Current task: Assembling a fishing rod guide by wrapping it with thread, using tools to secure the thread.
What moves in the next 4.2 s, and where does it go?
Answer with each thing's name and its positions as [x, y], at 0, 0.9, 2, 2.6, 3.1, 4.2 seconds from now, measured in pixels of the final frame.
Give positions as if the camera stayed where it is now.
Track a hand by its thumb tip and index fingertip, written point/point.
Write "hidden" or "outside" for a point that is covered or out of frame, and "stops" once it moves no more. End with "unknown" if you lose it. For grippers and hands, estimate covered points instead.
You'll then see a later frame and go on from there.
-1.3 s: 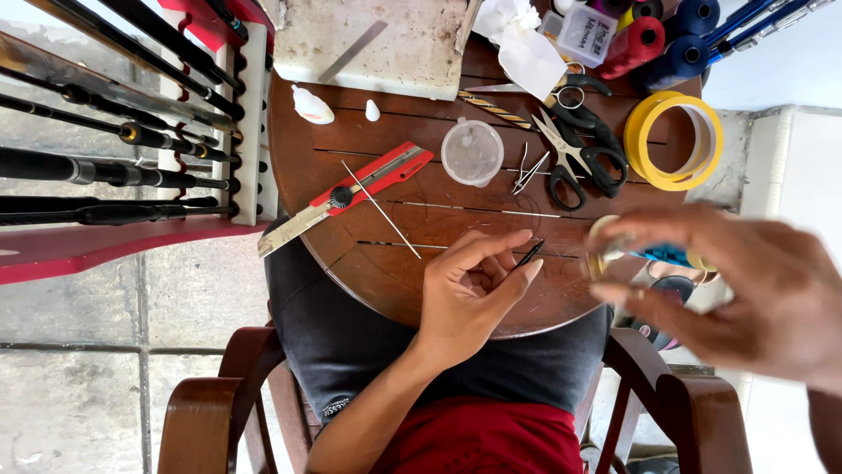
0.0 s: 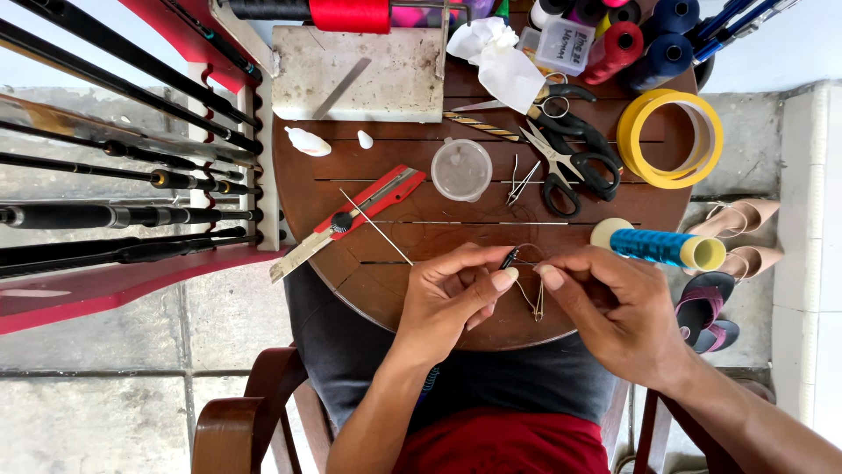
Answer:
left hand: [510, 277]/[515, 250] [500, 273]/[494, 270] [512, 286]/[503, 269] [495, 267]/[513, 275] [501, 273]/[506, 279] [515, 286]/[511, 268]
right hand: [546, 276]/[545, 275] [557, 270]/[567, 283] [558, 273]/[564, 284] [557, 273]/[563, 281] [558, 276]/[557, 274] [559, 283]/[552, 276]

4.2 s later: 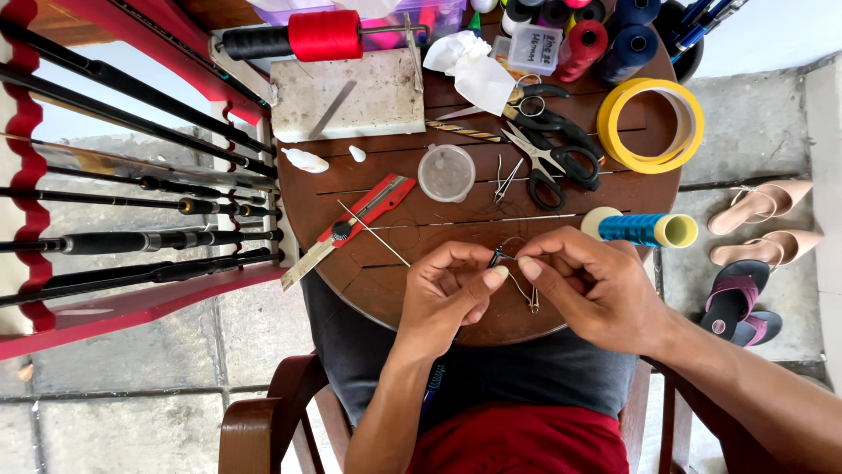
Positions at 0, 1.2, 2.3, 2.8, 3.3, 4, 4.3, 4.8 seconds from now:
small black rod guide piece: [496, 257] [497, 261] [508, 237] [489, 236] [467, 234] [464, 233] [463, 233] [460, 241]
thin white applicator stick: [375, 234] [375, 234] [354, 212] [391, 205] [494, 202] [493, 199] [494, 199] [515, 229]
left hand: [495, 275]/[493, 259] [514, 268]/[511, 260] [524, 244]/[518, 229] [490, 250]/[465, 269] [479, 239]/[477, 241] [476, 237]/[475, 240] [476, 237]/[474, 239] [473, 242]/[472, 245]
right hand: [528, 266]/[521, 260] [533, 266]/[520, 244] [384, 261]/[382, 261] [387, 218]/[384, 215] [490, 206]/[498, 202] [492, 199]/[495, 197] [492, 199]/[495, 197] [532, 242]/[544, 237]

